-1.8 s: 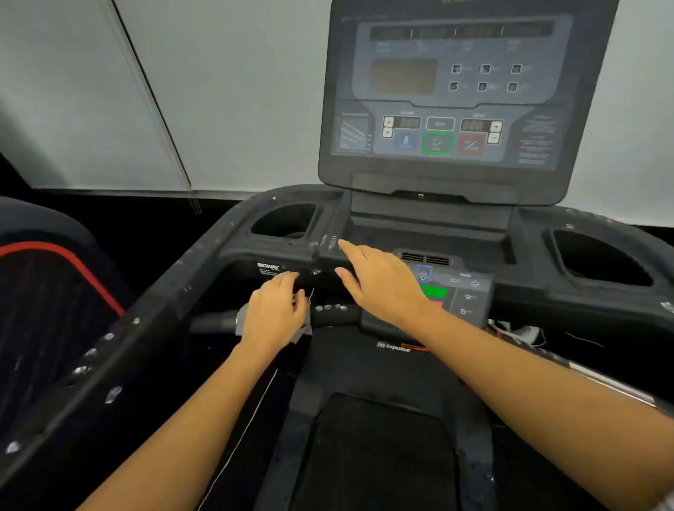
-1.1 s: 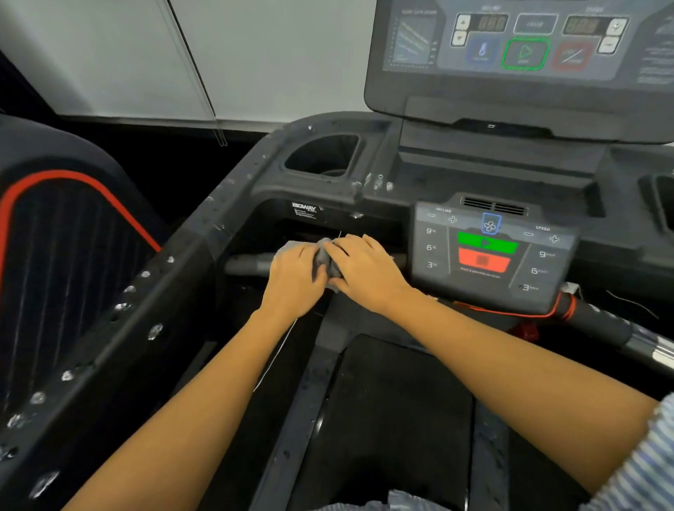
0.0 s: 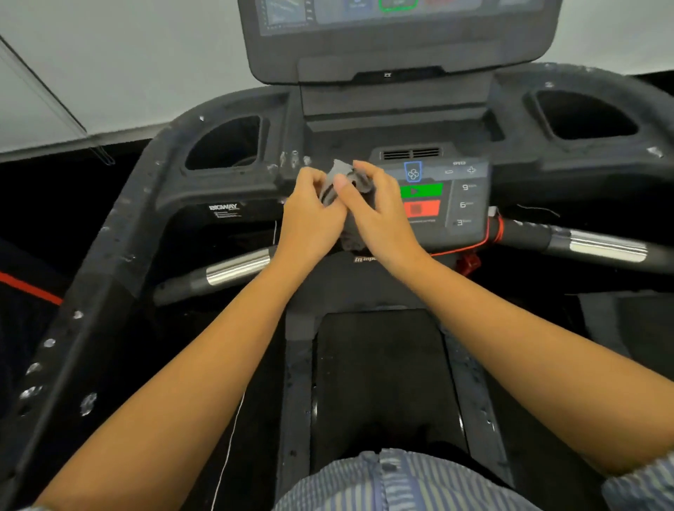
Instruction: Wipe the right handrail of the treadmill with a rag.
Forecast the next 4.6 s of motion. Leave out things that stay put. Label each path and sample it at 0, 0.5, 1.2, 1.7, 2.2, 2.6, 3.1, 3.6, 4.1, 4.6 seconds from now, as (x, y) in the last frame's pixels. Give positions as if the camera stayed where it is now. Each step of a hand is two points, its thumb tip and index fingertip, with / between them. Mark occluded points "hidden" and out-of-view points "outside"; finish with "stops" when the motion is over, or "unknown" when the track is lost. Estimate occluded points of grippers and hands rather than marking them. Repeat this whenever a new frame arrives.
gray cleaning rag: (347, 190) (503, 228) outside outside outside outside outside outside outside outside
left hand: (348, 181)/(337, 184) (509, 205)/(526, 220) outside outside outside outside outside outside outside outside
right hand: (339, 180)/(349, 163) (515, 204)/(493, 201) outside outside unknown

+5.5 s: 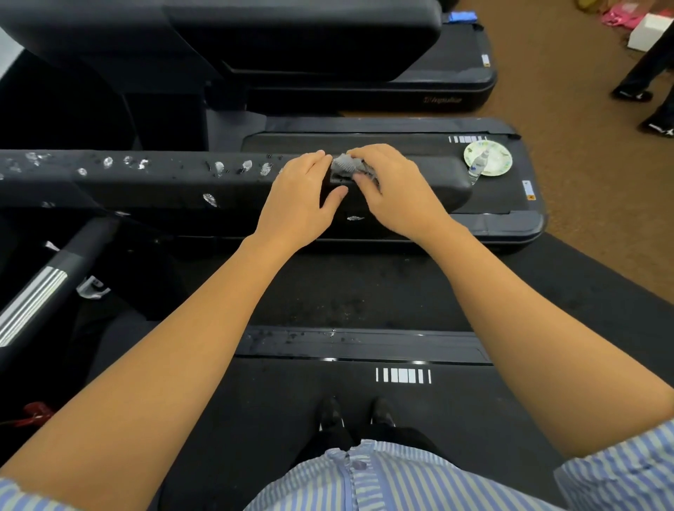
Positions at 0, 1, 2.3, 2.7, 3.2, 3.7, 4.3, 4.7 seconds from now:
gray cleaning rag: (352, 166) (348, 161) (316, 165) (343, 203) (333, 202) (347, 216) (361, 165) (348, 159)
left hand: (343, 182)/(331, 149) (349, 183)/(358, 157) (316, 178)/(322, 154) (345, 220)/(370, 200) (327, 216)/(357, 200) (338, 235)/(367, 230) (367, 182)/(365, 160) (359, 160)/(352, 158)
right hand: (356, 173)/(349, 148) (384, 140)/(382, 170) (389, 137)/(397, 179) (388, 135)/(395, 180) (388, 135)/(394, 180) (388, 134)/(396, 182) (389, 134)/(382, 171) (390, 132)/(386, 180)

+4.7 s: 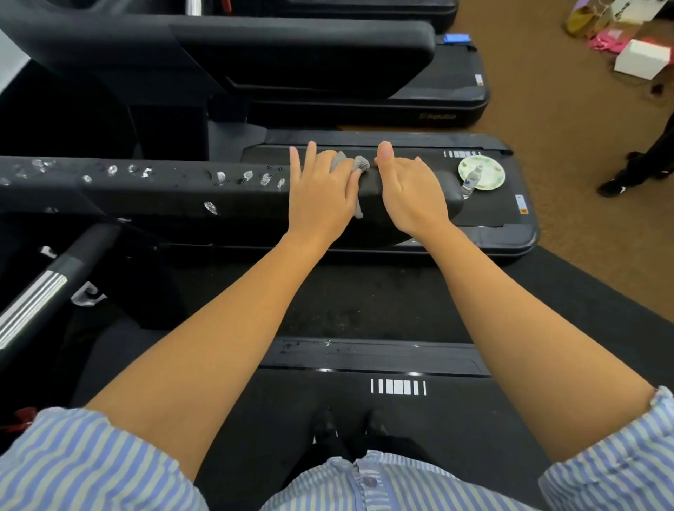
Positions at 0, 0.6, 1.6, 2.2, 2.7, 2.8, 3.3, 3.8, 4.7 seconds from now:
gray cleaning rag: (345, 171) (293, 175) (293, 160) (264, 172) (243, 170) (248, 163) (225, 165) (214, 171) (197, 171)
left hand: (356, 173)/(349, 170) (294, 162)/(295, 151) (220, 209)/(202, 178) (221, 218)/(186, 161) (218, 227)/(186, 162) (218, 227)/(186, 161) (219, 226)/(186, 161) (219, 226)/(186, 161) (197, 196)/(192, 154)
right hand: (385, 147)/(381, 191) (382, 131)/(370, 159) (296, 160)/(299, 135) (268, 180)/(273, 154) (247, 178)/(253, 152) (250, 168)/(257, 146) (229, 166)/(233, 148) (220, 175)/(217, 150) (244, 105)/(206, 134)

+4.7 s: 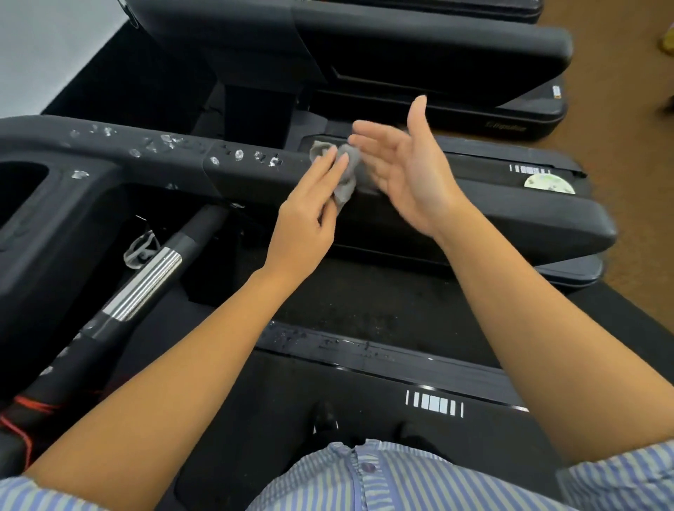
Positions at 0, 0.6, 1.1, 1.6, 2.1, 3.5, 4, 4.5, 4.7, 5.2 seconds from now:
gray cleaning rag: (338, 169) (314, 186) (295, 189) (328, 185) (334, 159) (287, 170) (273, 129) (219, 164) (228, 173) (203, 163)
left hand: (332, 195)/(337, 151) (311, 206)/(321, 181) (297, 207)/(299, 182) (323, 204)/(336, 180) (329, 168)/(334, 148) (287, 158)/(296, 149) (191, 215)/(189, 202) (219, 220)/(193, 217) (216, 219)/(192, 216) (216, 220)/(192, 211)
right hand: (414, 107)/(352, 131) (386, 130)/(372, 165) (378, 136)/(371, 166) (372, 140)/(367, 172) (365, 132)/(359, 175) (281, 153)/(281, 128) (261, 130)/(273, 102) (232, 168)/(220, 143) (249, 186)/(225, 167) (221, 163)/(196, 142)

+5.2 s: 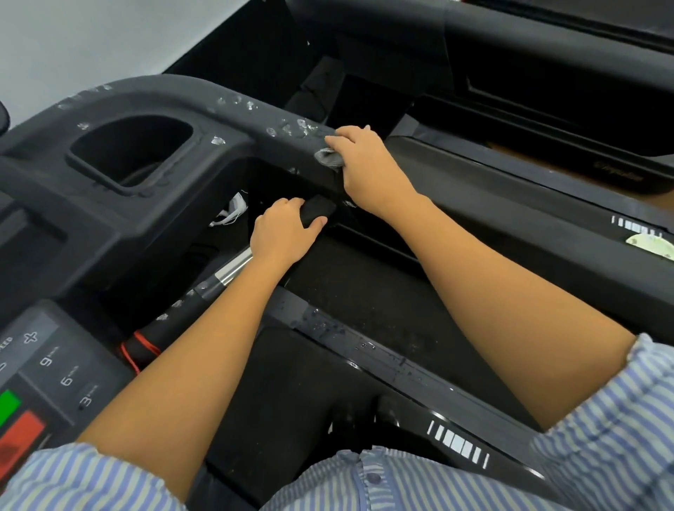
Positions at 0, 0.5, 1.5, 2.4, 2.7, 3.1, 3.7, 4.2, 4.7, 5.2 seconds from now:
gray cleaning rag: (332, 156) (337, 157) (326, 178) (365, 151) (348, 157) (319, 155) (340, 134) (327, 132) (348, 129) (342, 132)
left hand: (325, 212)/(302, 197) (325, 213)/(305, 202) (323, 214)/(306, 204) (313, 188)/(308, 181) (350, 137)/(333, 128) (321, 153)/(302, 128) (343, 145)/(344, 126) (327, 136)/(327, 120) (352, 127)/(352, 127) (345, 140)/(346, 131)
right hand: (350, 160)/(331, 134) (351, 182)/(336, 151) (339, 203)/(326, 190) (370, 150)/(365, 117) (368, 103)/(322, 127) (380, 92)/(333, 118) (362, 87)/(347, 118) (352, 90)/(340, 132) (384, 68)/(358, 102) (378, 68)/(356, 109)

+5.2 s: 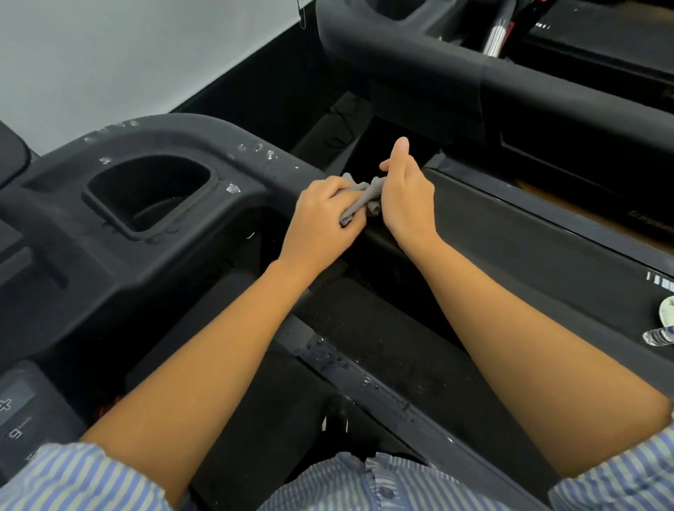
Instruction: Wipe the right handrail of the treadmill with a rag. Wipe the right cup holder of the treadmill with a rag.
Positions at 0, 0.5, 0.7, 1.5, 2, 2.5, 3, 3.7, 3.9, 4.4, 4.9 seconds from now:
gray cleaning rag: (360, 195) (327, 212) (291, 216) (304, 212) (304, 175) (324, 164) (302, 171) (274, 201) (257, 217) (229, 178) (183, 208)
left hand: (363, 205)/(366, 193) (335, 226)/(327, 224) (288, 215)/(284, 216) (296, 211)/(296, 213) (295, 176)/(295, 174) (316, 160)/(320, 162) (297, 170)/(303, 169) (281, 187)/(272, 180) (248, 195)/(249, 192) (177, 209)/(154, 195) (86, 228)/(74, 220)
right hand: (405, 139)/(378, 171) (397, 142)/(371, 178) (392, 145)/(366, 180) (382, 150)/(362, 187) (378, 155)/(361, 189) (380, 155)/(364, 188) (375, 156)/(362, 191) (277, 195)/(271, 171) (245, 222)/(241, 191) (226, 178)/(221, 148) (180, 226)/(178, 203)

